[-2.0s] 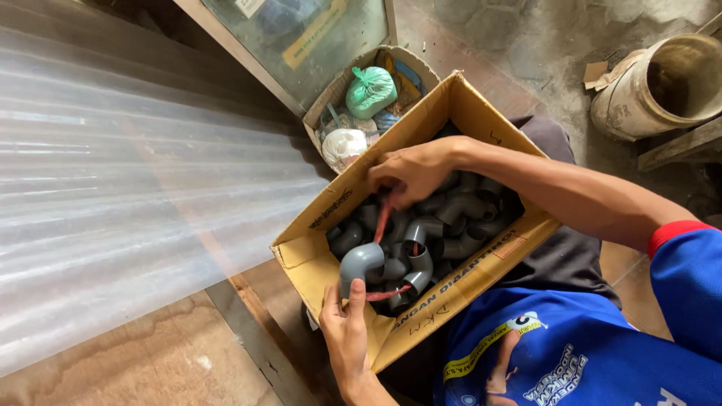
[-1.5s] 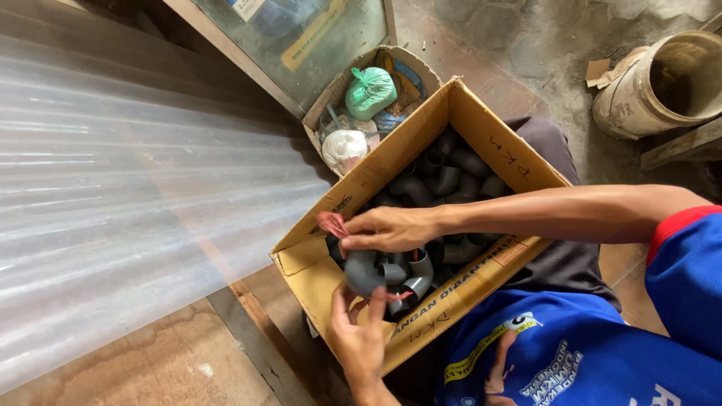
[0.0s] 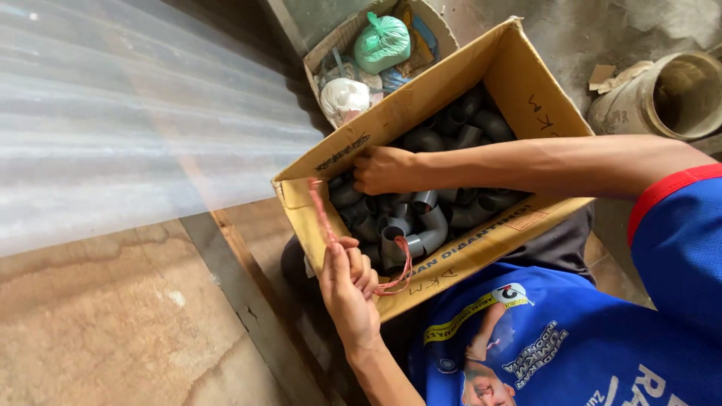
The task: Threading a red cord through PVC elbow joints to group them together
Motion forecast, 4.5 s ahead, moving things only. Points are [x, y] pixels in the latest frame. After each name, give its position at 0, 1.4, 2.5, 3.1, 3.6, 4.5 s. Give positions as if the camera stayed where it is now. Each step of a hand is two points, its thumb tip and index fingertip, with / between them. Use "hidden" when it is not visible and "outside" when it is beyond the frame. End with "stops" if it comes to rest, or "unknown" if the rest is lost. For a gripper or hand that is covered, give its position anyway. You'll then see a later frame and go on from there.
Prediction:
red cord: [325, 221] [377, 225] hidden [374, 182] [356, 192] [394, 211]
gray PVC elbow joint: hidden [387, 183] hidden [408, 265] [396, 267] [399, 258]
left hand: [335, 246]/[356, 248] [356, 204]/[375, 239] [425, 262]/[396, 223] [360, 251]/[383, 257] [349, 255]/[374, 260] [371, 185]/[390, 222]
right hand: [369, 180]/[367, 183] [403, 195]/[367, 175] [465, 238]/[484, 251] [416, 161]/[421, 143] [413, 182]/[396, 163] [433, 177]/[386, 164]

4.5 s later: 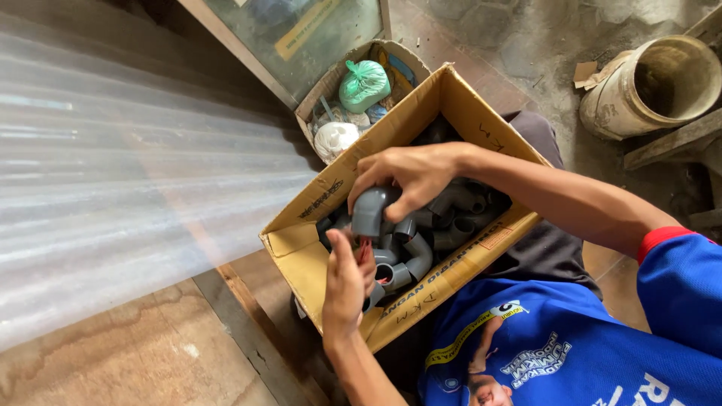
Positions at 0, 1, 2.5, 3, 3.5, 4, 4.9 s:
red cord: [364, 250] hidden [324, 211] [348, 210] [371, 216] hidden hidden
gray PVC elbow joint: [371, 209] [372, 274] [370, 262] [370, 262] hidden hidden hidden
gray PVC elbow joint: hidden hidden [372, 175] [361, 169] [359, 176] [355, 198] hidden
left hand: [338, 232]/[364, 260] [377, 302]/[364, 241] [318, 271]/[340, 264] [343, 247]/[365, 246] [363, 236]/[376, 238] [360, 215]/[347, 218] [378, 289]/[361, 242]
right hand: [390, 218]/[349, 211] [364, 287]/[394, 288] [378, 161]/[359, 185] [375, 166]/[354, 169] [377, 175]/[339, 167] [358, 192]/[338, 192] [354, 290]/[370, 286]

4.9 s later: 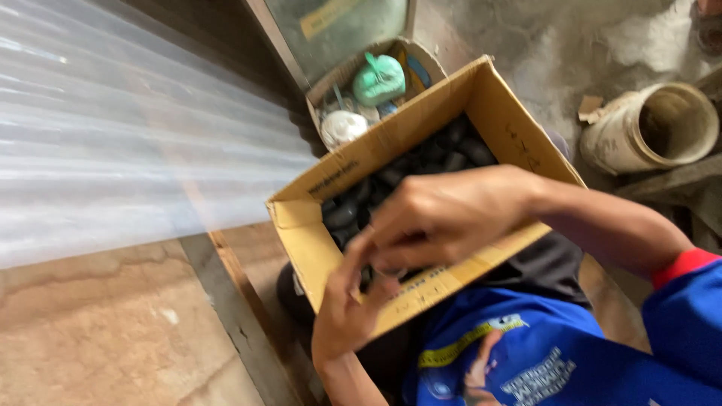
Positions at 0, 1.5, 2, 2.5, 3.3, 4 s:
red cord: hidden [296, 242] [354, 216] [361, 198] hidden hidden
gray PVC elbow joint: hidden [359, 271] [381, 253] stops
gray PVC elbow joint: hidden [337, 217] [393, 156] [400, 122] [362, 174] [363, 184]
left hand: [391, 277]/[376, 227] [319, 268]/[338, 275] [341, 252]/[359, 252] [346, 232]/[362, 238] [344, 189]/[333, 179] [360, 206]/[344, 177]
right hand: [379, 268]/[392, 268] [350, 232]/[337, 206] [381, 138]/[370, 144] [386, 114]/[375, 120] [360, 159]/[344, 152] [357, 178]/[346, 163]

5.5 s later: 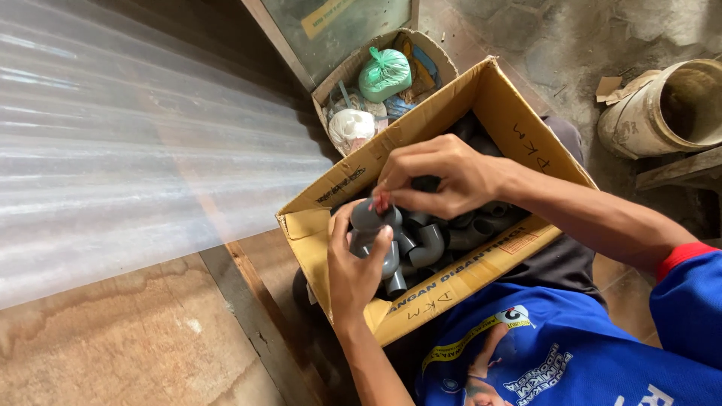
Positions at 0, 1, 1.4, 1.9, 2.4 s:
red cord: [381, 203] [357, 236] [402, 326] [411, 318] [368, 210]
gray PVC elbow joint: [369, 215] [338, 211] [394, 167] hidden hidden
left hand: [394, 229]/[363, 198] [340, 220]/[364, 218] [397, 182]/[380, 180] [411, 200]/[391, 179] [456, 283]/[438, 246]
right hand: [380, 198]/[380, 203] [410, 286]/[426, 297] [429, 310]/[463, 309] [429, 296]/[465, 299] [413, 202]/[444, 219]

